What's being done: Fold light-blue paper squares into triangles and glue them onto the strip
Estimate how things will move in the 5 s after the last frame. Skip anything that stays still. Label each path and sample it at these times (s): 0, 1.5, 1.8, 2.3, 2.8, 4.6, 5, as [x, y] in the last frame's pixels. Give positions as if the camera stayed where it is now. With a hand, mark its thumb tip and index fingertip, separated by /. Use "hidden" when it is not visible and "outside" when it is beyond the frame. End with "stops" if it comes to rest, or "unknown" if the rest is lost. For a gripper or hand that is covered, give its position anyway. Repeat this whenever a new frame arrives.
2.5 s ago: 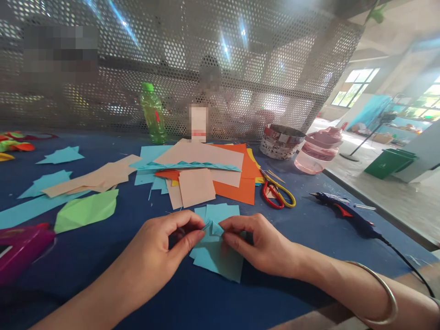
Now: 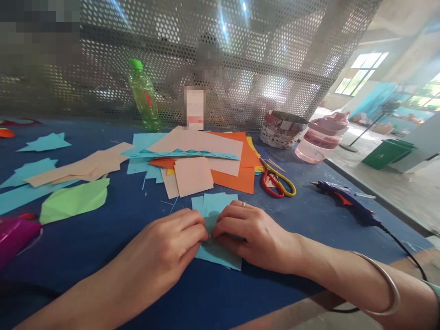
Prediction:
folded light-blue paper triangle: [210, 238] [213, 241] [212, 241] [213, 242] [216, 242] [199, 233] [199, 233]
light-blue strip with glued triangles: [182, 154] [182, 154] [182, 154] [182, 154] [182, 154] [182, 154] [164, 154]
left hand: [199, 235]/[206, 248] [195, 254]/[209, 249] [195, 261]/[210, 248] [195, 266]/[207, 250] [203, 268]/[217, 254] [188, 179]/[208, 185] [232, 149]/[229, 144]
right hand: [220, 234]/[214, 240] [226, 239]/[233, 250] [228, 239]/[230, 248] [228, 238]/[232, 249] [230, 238]/[231, 249] [227, 233]/[228, 238] [230, 225]/[228, 231]

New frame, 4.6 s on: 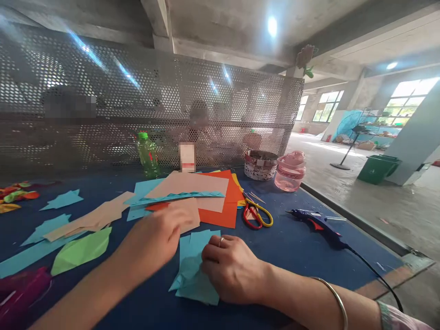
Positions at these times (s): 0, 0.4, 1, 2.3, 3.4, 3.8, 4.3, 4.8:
light-blue strip with glued triangles: [177, 196] [162, 198] [159, 199] [159, 217] stops
dark blue hot glue gun: [318, 224] [318, 224] [318, 224] [315, 218] [260, 227] [250, 232] [246, 238] [244, 238]
left hand: [176, 223]/[194, 225] [218, 189]/[216, 184] [220, 193]/[219, 187] [208, 223]/[208, 227] [207, 226]/[207, 228] [207, 227]/[207, 231] stops
right hand: [211, 270]/[211, 275] [212, 261]/[210, 267] [211, 259]/[211, 264] [317, 223]/[332, 235] [255, 241]/[255, 240] [247, 246]/[250, 241] [245, 248]/[246, 242] [244, 249]/[245, 242]

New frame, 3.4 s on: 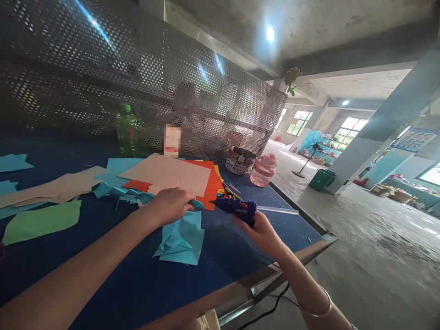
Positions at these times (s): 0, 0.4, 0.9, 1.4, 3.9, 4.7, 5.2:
dark blue hot glue gun: [238, 208] [228, 213] [225, 217] [223, 217] [268, 200] [274, 203] [275, 211]
right hand: [233, 218]/[231, 219] [225, 223]/[227, 221] [223, 225]/[223, 221] [222, 226]/[223, 221] [260, 205]/[265, 210] [271, 204]/[275, 213] [237, 215]/[237, 220]

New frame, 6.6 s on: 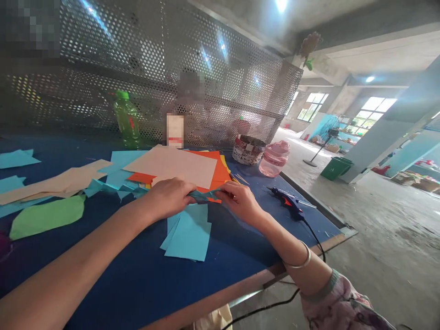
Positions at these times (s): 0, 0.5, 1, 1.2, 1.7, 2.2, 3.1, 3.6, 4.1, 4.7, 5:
folded light-blue paper triangle: [208, 195] [206, 198] [204, 199] [204, 198] [204, 200] [204, 199] [205, 202] [207, 205] stops
light-blue strip with glued triangles: [140, 191] [140, 192] [140, 193] [140, 193] [140, 194] [139, 193] [141, 192] [145, 195] [147, 196] stops
left hand: [192, 198]/[191, 199] [194, 201]/[191, 202] [196, 202]/[194, 201] [195, 201]/[194, 201] [195, 202]/[193, 203] [195, 201]/[193, 205] [195, 201]/[193, 206] [198, 205]/[199, 209] stops
right hand: [216, 193]/[218, 200] [214, 197]/[215, 200] [214, 199]/[212, 201] [214, 199]/[212, 201] [213, 199]/[211, 202] [212, 200]/[211, 203] [211, 204]/[210, 205] [207, 210]/[207, 209] stops

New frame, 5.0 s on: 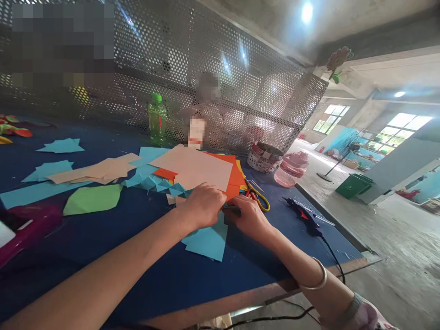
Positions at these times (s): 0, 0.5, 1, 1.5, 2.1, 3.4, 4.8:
folded light-blue paper triangle: [225, 207] hidden hidden hidden [220, 185] [228, 187] [232, 190]
light-blue strip with glued triangles: [173, 189] [172, 190] [172, 187] [172, 185] [169, 179] [188, 178] [181, 177]
light-blue paper square: [207, 240] [207, 240] [207, 240] [207, 240] [207, 240] [208, 236] [186, 249]
left hand: [216, 207]/[218, 208] [214, 206]/[217, 208] [214, 204]/[217, 206] [215, 202]/[217, 204] [208, 180]/[215, 180] [199, 225]/[202, 219] [223, 189]/[222, 182]
right hand: [227, 210]/[227, 212] [226, 207]/[225, 208] [227, 206]/[225, 206] [227, 206]/[224, 206] [229, 186]/[226, 185] [231, 180]/[225, 182] [235, 195]/[235, 192]

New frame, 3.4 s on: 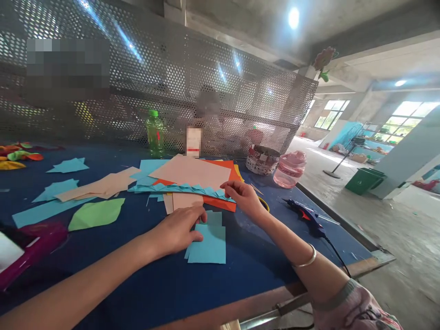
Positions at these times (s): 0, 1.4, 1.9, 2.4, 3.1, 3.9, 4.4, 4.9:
light-blue paper square: [207, 244] [187, 258] [187, 258] [191, 261] [202, 225] [198, 217] stops
left hand: [197, 233]/[200, 227] [221, 195]/[221, 188] [217, 192]/[220, 187] [181, 253]/[185, 242] [194, 218]/[193, 218] [194, 217]/[196, 217] [197, 209]/[198, 220] [200, 214]/[198, 221]
right hand: [226, 186]/[221, 189] [233, 200]/[234, 197] [234, 198]/[233, 193] [215, 208]/[214, 211] [211, 203]/[205, 206] [203, 215]/[207, 217] [205, 211]/[216, 212] [205, 212]/[217, 214]

